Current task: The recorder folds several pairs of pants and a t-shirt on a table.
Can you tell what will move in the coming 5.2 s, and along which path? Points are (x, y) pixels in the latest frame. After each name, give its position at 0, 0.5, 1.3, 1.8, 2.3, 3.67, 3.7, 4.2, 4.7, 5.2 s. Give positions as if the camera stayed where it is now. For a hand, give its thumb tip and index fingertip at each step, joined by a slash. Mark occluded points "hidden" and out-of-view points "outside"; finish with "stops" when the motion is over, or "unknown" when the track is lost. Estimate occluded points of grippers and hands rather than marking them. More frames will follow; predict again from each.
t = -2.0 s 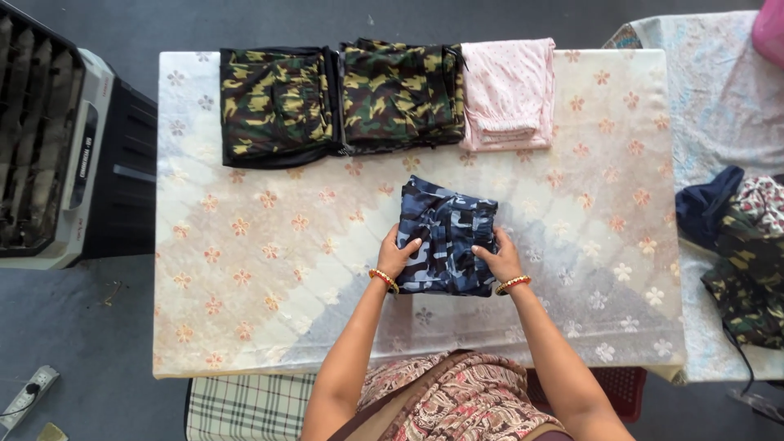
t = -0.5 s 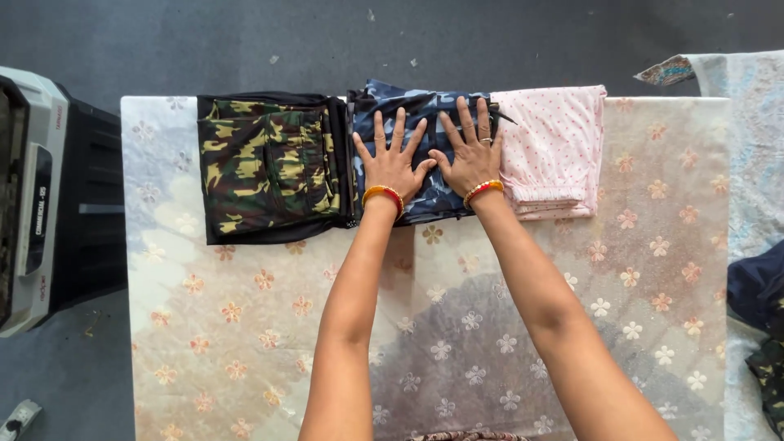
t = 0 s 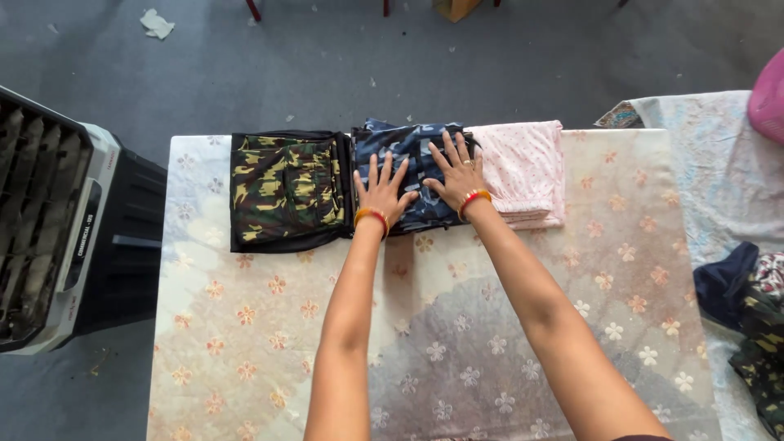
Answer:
green camouflage pants: (760, 365) (760, 365) (747, 344) outside (641, 390) (443, 338) (434, 341) (462, 287) (464, 291) (443, 287)
left hand: (417, 192)/(405, 158) (457, 356)/(450, 322) (535, 417)/(539, 387) (538, 408)/(538, 380) (546, 367)/(550, 357) outside outside (297, 415)/(302, 393) (342, 346)/(321, 343) (294, 358)/(252, 360)
right hand: (423, 181)/(430, 143) (563, 330)/(566, 314) (713, 375)/(750, 369) outside outside/(605, 409) (692, 259)/(689, 260) (720, 246)/(719, 250) (661, 342)/(670, 307) (640, 299)/(640, 299) (637, 310)/(664, 292)

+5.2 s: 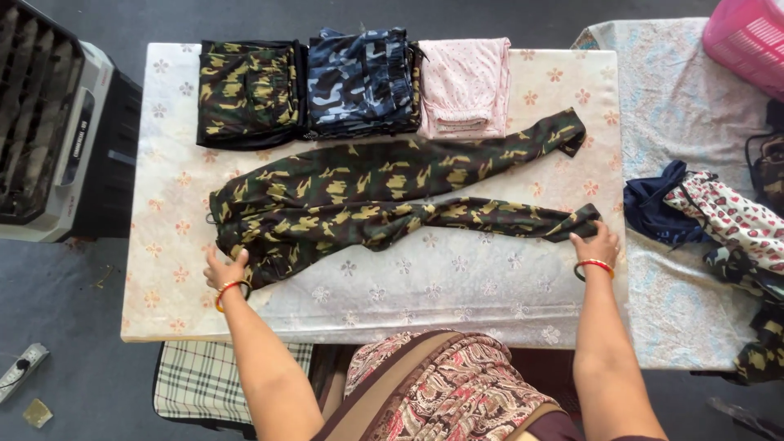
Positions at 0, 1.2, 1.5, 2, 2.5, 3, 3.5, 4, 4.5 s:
green camouflage pants: (386, 198) (380, 206) (381, 206) (386, 209) (389, 208) (393, 215) (405, 213) (418, 202) (435, 231)
left hand: (245, 251)/(206, 247) (242, 278)/(213, 286) (241, 271)/(221, 255) (231, 275)/(214, 261) (240, 273)/(219, 264) (267, 191)/(254, 173) (288, 186)/(289, 170) (251, 177)/(250, 169) (275, 247)/(266, 222)
right hand: (570, 236)/(597, 220) (559, 212)/(581, 200) (571, 212)/(574, 207) (602, 235)/(612, 241) (610, 244)/(623, 237) (573, 167)/(576, 159) (564, 141)/(554, 116) (616, 134)/(609, 124) (620, 224)/(614, 213)

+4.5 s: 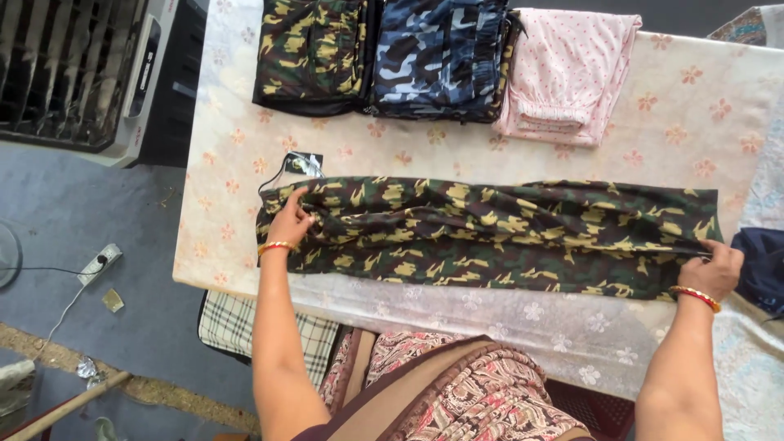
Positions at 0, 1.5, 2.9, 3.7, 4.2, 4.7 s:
green camouflage pants: (484, 233) (453, 227) (473, 220) (499, 228) (503, 244) (509, 232)
left hand: (312, 220)/(305, 192) (264, 229)/(242, 213) (258, 184)/(259, 181) (301, 228)/(295, 230) (309, 243)/(301, 239) (302, 218)/(292, 222)
right hand: (704, 264)/(701, 249) (688, 278)/(708, 268) unknown

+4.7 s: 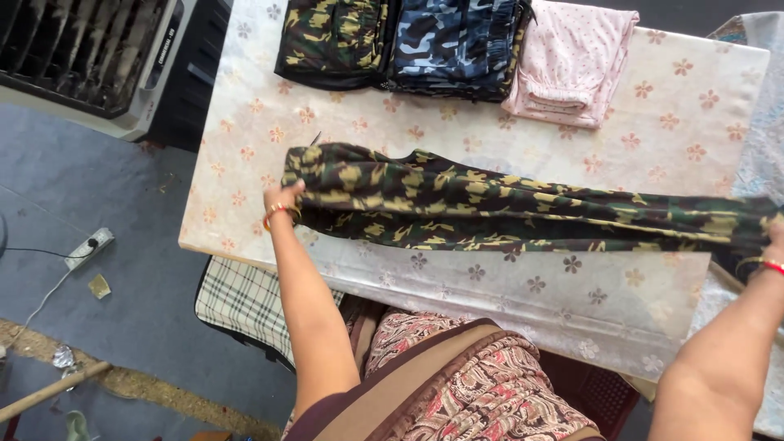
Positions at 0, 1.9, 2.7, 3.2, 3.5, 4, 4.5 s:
green camouflage pants: (502, 206) (519, 157) (527, 213) (531, 214) (520, 206) (517, 199) (511, 200)
left hand: (304, 183)/(293, 188) (274, 146)/(265, 144) (343, 193)/(330, 184) (390, 207)/(384, 182) (364, 154)/(378, 136) (345, 107)/(347, 102) (306, 138)/(301, 138)
right hand: (780, 217)/(762, 215) outside unknown

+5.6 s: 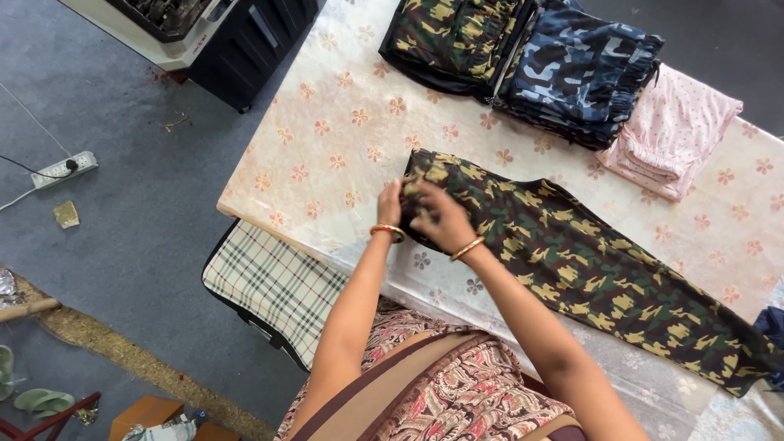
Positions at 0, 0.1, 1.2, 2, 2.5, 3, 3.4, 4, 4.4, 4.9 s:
green camouflage pants: (576, 263) (572, 263) (550, 267) (550, 267) (550, 267) (550, 267) (546, 270) (533, 264) (528, 249) (509, 239)
left hand: (395, 180)/(409, 179) (400, 183)/(404, 178) (456, 220)/(463, 191) (462, 218)/(464, 186) (558, 252)/(570, 222) (591, 309)/(604, 277) (540, 245)/(543, 214) (602, 320)/(606, 300) (553, 254)/(565, 264) (521, 243)/(517, 223)
right hand: (415, 223)/(419, 185) (408, 238)/(408, 204) (497, 211)/(510, 182) (608, 280)/(629, 256) (666, 328)/(692, 307) (607, 327)/(624, 298) (750, 359)/outside (729, 368)/(748, 369) (616, 295)/(629, 281) (585, 290)/(603, 273)

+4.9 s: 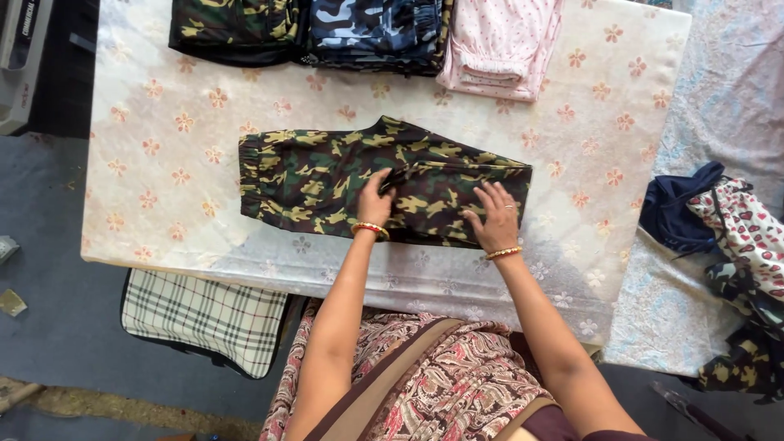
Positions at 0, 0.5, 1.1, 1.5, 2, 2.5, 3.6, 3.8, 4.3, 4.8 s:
green camouflage pants: (390, 186) (392, 186) (392, 186) (392, 186) (396, 188) (371, 186) (361, 180) (356, 185) (437, 194) (440, 194)
left hand: (393, 188)/(383, 170) (476, 226)/(482, 198) (465, 218)/(469, 188) (392, 183)/(370, 155) (391, 181)/(374, 168) (293, 170)/(278, 157) (310, 170)/(296, 141) (356, 195)/(349, 167) (438, 223)/(436, 196) (379, 189)/(352, 177)
right hand: (464, 211)/(475, 188) (464, 210)/(475, 181) (464, 211)/(474, 181) (462, 213)/(474, 185) (456, 211)/(468, 181) (398, 214)/(404, 183) (436, 201)/(460, 173) (442, 206)/(472, 184) (528, 212)/(538, 204) (480, 215)/(499, 186)

